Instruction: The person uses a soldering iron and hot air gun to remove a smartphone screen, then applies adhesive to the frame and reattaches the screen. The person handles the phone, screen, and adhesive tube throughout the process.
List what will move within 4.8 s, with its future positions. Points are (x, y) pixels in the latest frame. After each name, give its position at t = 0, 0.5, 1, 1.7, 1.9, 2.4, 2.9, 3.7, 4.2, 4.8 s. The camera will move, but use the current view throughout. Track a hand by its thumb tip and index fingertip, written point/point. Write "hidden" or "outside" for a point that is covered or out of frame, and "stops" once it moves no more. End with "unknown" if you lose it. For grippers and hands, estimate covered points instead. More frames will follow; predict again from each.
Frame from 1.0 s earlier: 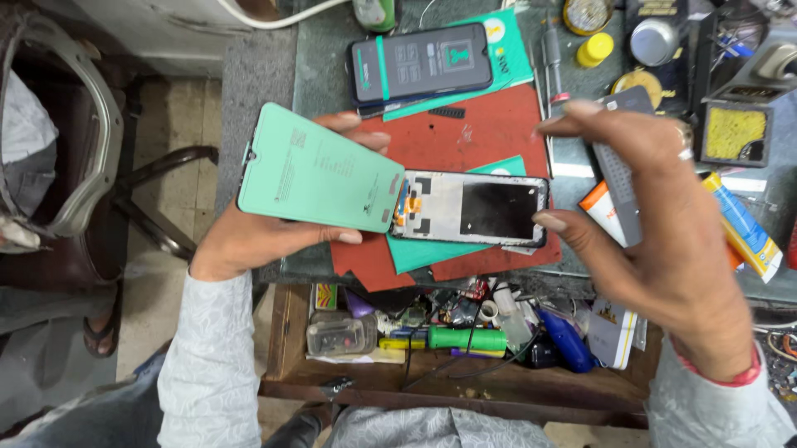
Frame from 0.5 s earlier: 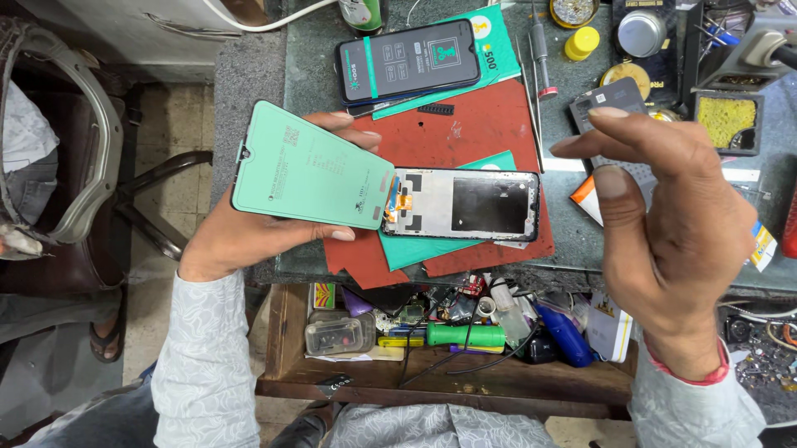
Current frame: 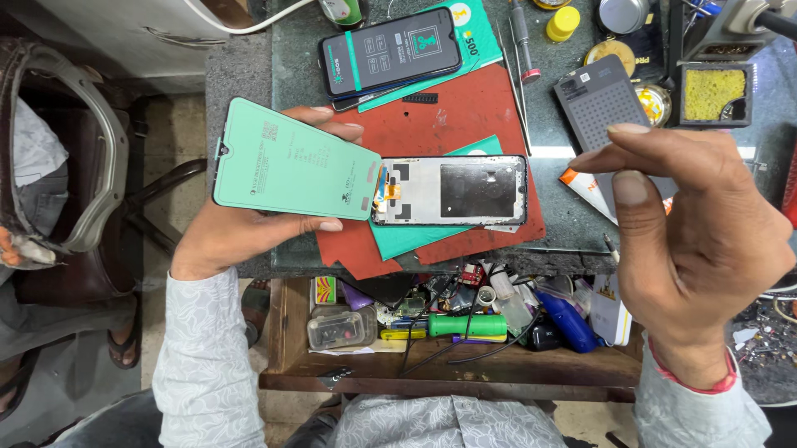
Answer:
replacement phone screen with green backing: (296, 162) (294, 159) (303, 153) (459, 184) (453, 190) (445, 193) (443, 191) (442, 191) (449, 194) (456, 213)
opened smartphone body: (450, 190) (450, 190) (450, 190) (466, 217) (462, 218) (458, 196) stops
left hand: (338, 227)/(329, 115) (333, 223)/(323, 112) (342, 223)/(335, 108) (440, 219)/(470, 92) (435, 231)/(463, 104) (391, 273)/(372, 177) (394, 268)/(378, 190) (396, 260)/(378, 195) (393, 226)/(343, 170) (406, 216)/(364, 141)
right hand: (617, 161)/(628, 139) (652, 177)/(649, 158) (690, 177)/(680, 145) (524, 224)/(538, 161) (526, 231)/(524, 165) (505, 234)/(509, 151) (505, 234)/(508, 158) (506, 202)/(507, 140) (508, 213)/(508, 148) (511, 223)/(520, 187)

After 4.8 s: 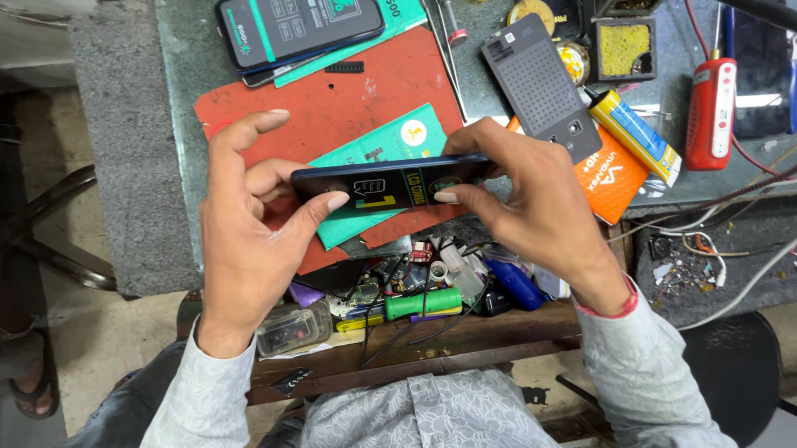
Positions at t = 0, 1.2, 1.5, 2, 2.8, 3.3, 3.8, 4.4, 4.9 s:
opened smartphone body: (391, 171) (377, 175) (382, 172) (383, 172) (383, 173) (381, 175) (386, 176) (383, 174) (375, 176)
yellow and blue adhesive tube: (635, 137) (632, 132) (662, 112) (393, 143) (366, 150) (363, 147) (400, 142) (505, 124) (506, 162)
left hand: (339, 198)/(279, 117) (448, 249)/(403, 175) (452, 246)/(406, 174) (441, 243)/(406, 172) (411, 238)/(406, 175) (414, 236)/(408, 175) (431, 245)/(410, 176) (441, 247)/(410, 174) (383, 221)/(390, 143)
right hand: (451, 192)/(455, 153) (621, 154)/(656, 117) (630, 138)/(666, 103) (411, 157)/(405, 117) (384, 156)/(374, 124) (392, 154)/(371, 122) (422, 148)/(409, 117) (525, 130)/(523, 100) (547, 171)/(523, 142)

